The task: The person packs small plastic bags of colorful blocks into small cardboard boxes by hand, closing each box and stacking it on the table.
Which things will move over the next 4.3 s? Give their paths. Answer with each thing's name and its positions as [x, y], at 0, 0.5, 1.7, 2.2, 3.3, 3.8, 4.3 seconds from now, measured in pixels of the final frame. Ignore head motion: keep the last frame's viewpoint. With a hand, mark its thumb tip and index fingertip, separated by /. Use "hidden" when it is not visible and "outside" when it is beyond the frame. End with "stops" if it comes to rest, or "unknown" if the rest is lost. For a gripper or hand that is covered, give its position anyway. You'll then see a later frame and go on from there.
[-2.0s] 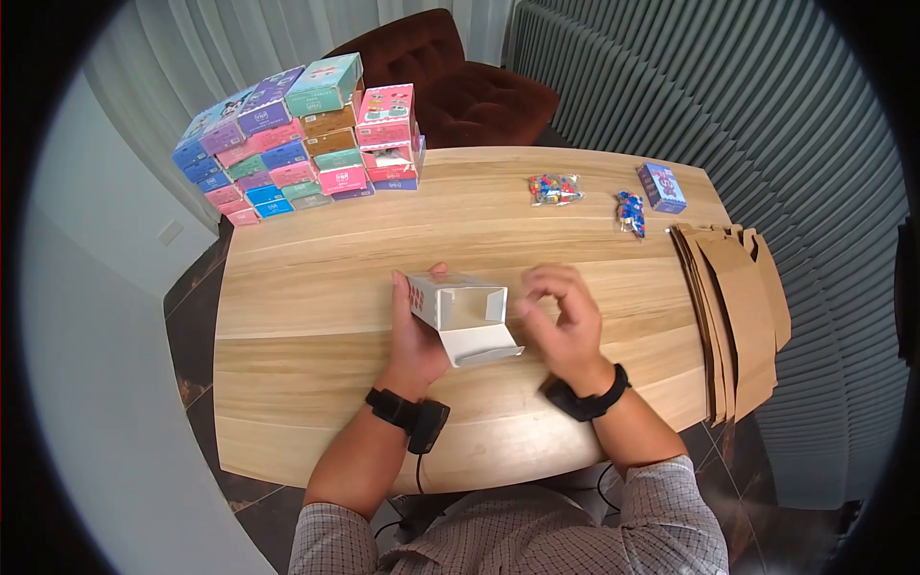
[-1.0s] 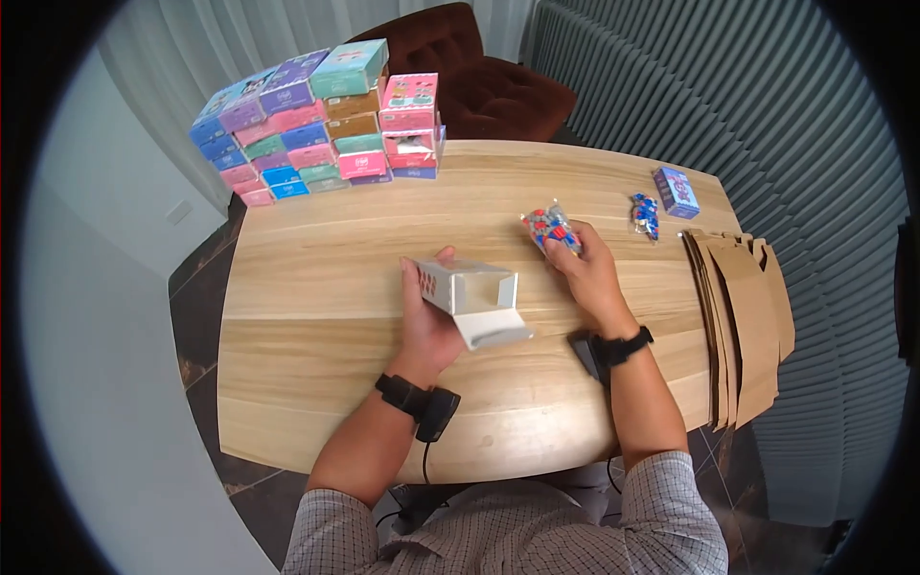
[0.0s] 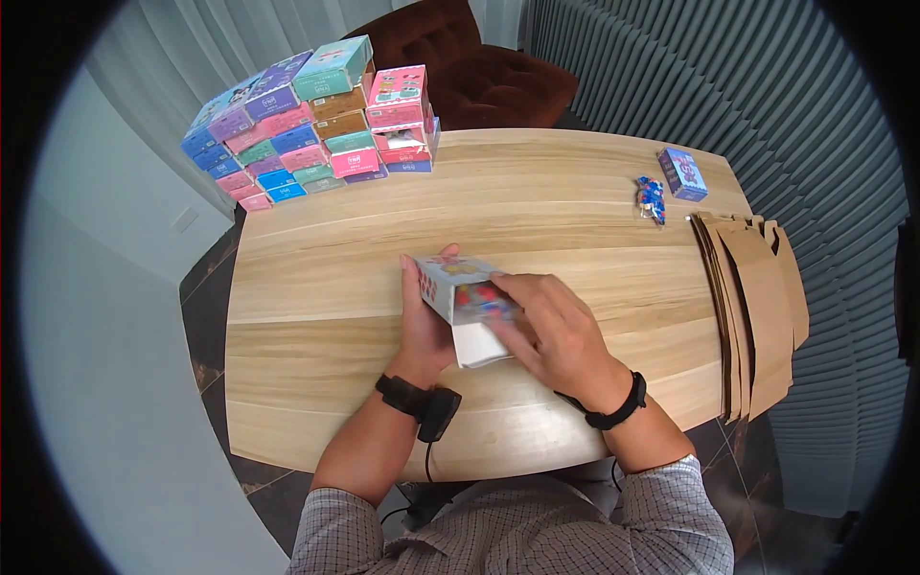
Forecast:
grey cardboard box: [460, 287] [458, 290] [471, 289] [474, 293] [413, 76] [387, 76] [392, 75]
bag of multicolored blocks: [482, 299] [460, 290] hidden hidden hidden hidden hidden
left hand: [400, 257]/[458, 246] [400, 259]/[456, 250] [406, 257]/[458, 249] [411, 257]/[464, 251] [423, 258]/[474, 259] [429, 259]/[476, 262] [434, 263]/[475, 264]
right hand: [499, 325]/[497, 288] [516, 313]/[506, 287] [505, 312]/[510, 287] [506, 311]/[510, 289] [437, 108]/[428, 75] [418, 97]/[399, 78] [584, 93]/[600, 68]

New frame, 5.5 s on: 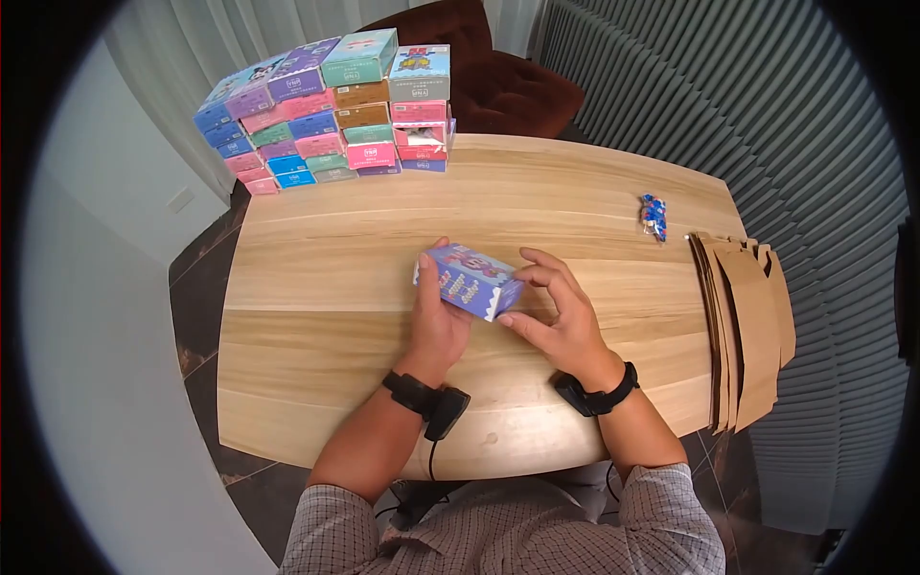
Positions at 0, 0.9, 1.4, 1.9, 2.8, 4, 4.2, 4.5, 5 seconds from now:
bag of mostly blue blocks: [654, 217] [654, 217] [654, 217] [654, 217] [651, 210] [516, 304] [516, 302] [485, 299] [486, 299]
left hand: [419, 256]/[448, 240] [418, 255]/[459, 244] [408, 255]/[461, 244] [416, 254]/[470, 249] stops
right hand: [502, 320]/[515, 274] [506, 322]/[520, 290] [495, 347]/[505, 324] [503, 348]/[490, 334] [635, 225]/[654, 202] [526, 327]/[542, 284] [518, 327]/[535, 292] [496, 360]/[500, 306] [505, 343]/[522, 299]

